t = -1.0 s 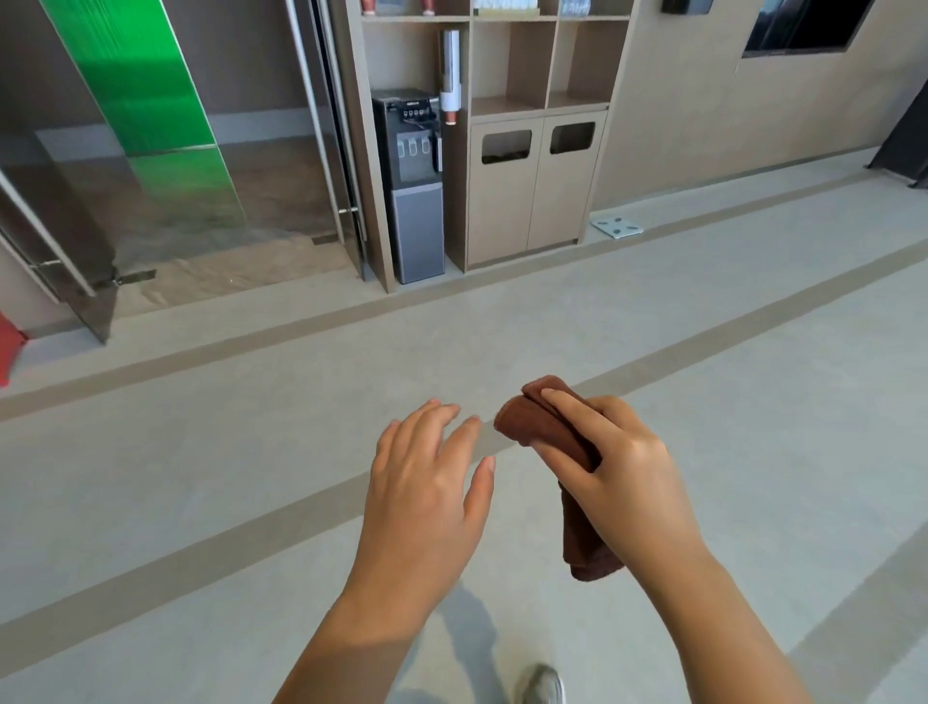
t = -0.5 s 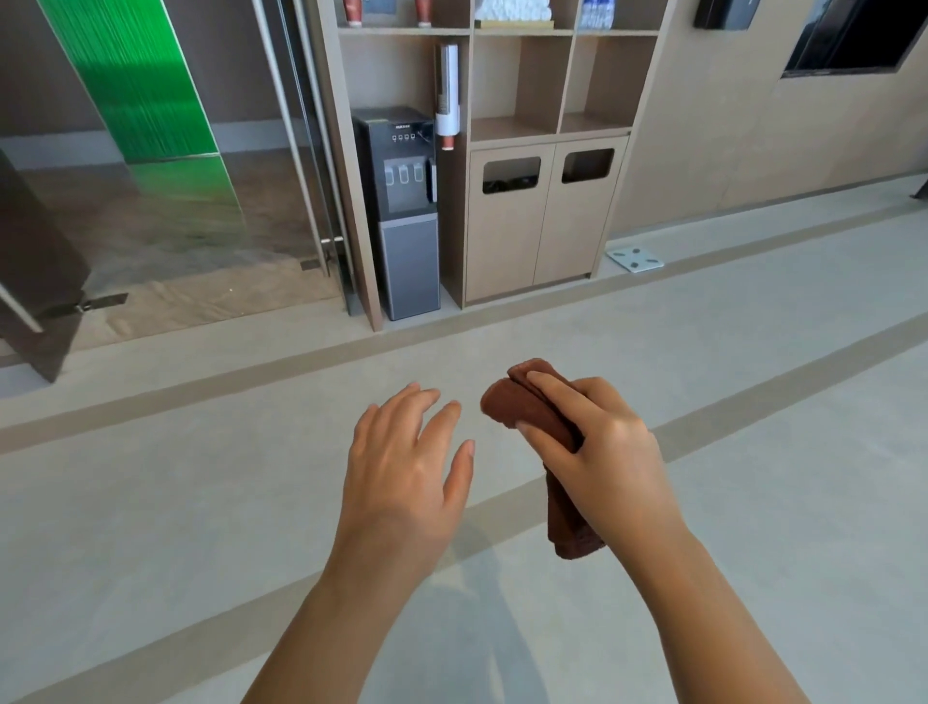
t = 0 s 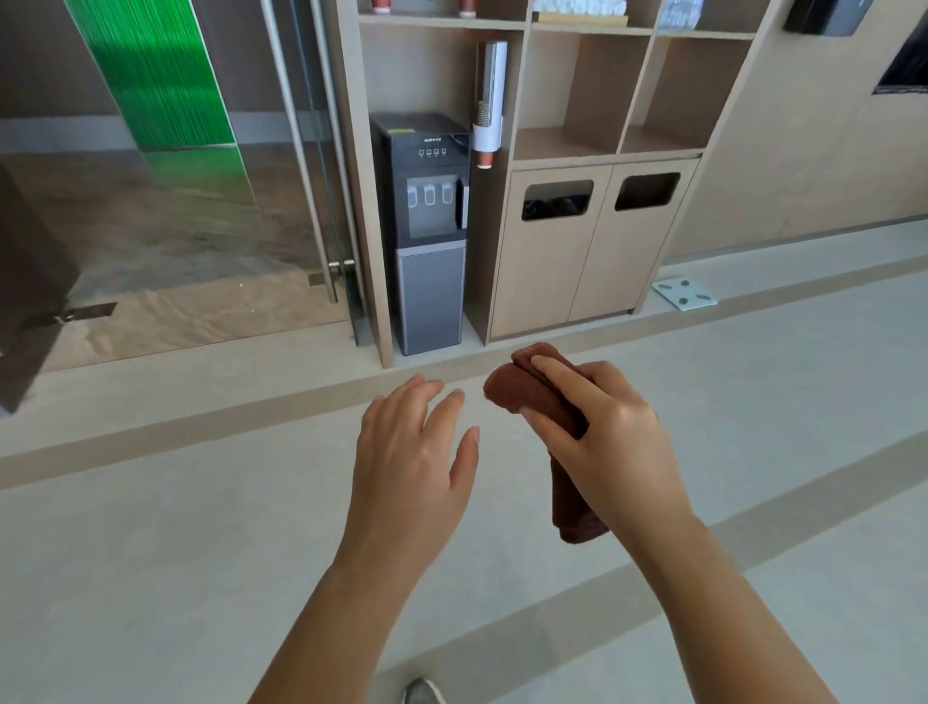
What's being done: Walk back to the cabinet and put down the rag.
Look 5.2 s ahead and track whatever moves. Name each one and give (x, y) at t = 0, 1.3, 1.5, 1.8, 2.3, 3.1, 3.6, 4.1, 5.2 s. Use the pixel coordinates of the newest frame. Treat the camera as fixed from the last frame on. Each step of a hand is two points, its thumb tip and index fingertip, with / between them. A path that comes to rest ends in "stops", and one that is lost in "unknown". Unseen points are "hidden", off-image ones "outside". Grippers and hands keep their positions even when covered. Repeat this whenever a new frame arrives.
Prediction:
brown rag: (548, 406) (494, 92) (466, 67) (448, 34) outside (426, 18) outside (392, 1) outside
left hand: (466, 437)/(450, 404) (467, 104)/(461, 98) (444, 77)/(438, 68) (427, 36)/(422, 30) (425, 3)/outside (413, 8)/(408, 2) (408, 7)/(399, 3) (386, 8)/outside (378, 44)/(367, 28)
right hand: (526, 411)/(534, 353) (484, 98)/(486, 78) (458, 68)/(459, 50) (441, 34)/(445, 15) outside (410, 3)/outside (439, 3)/outside (392, 9)/outside (386, 32)/(388, 8)

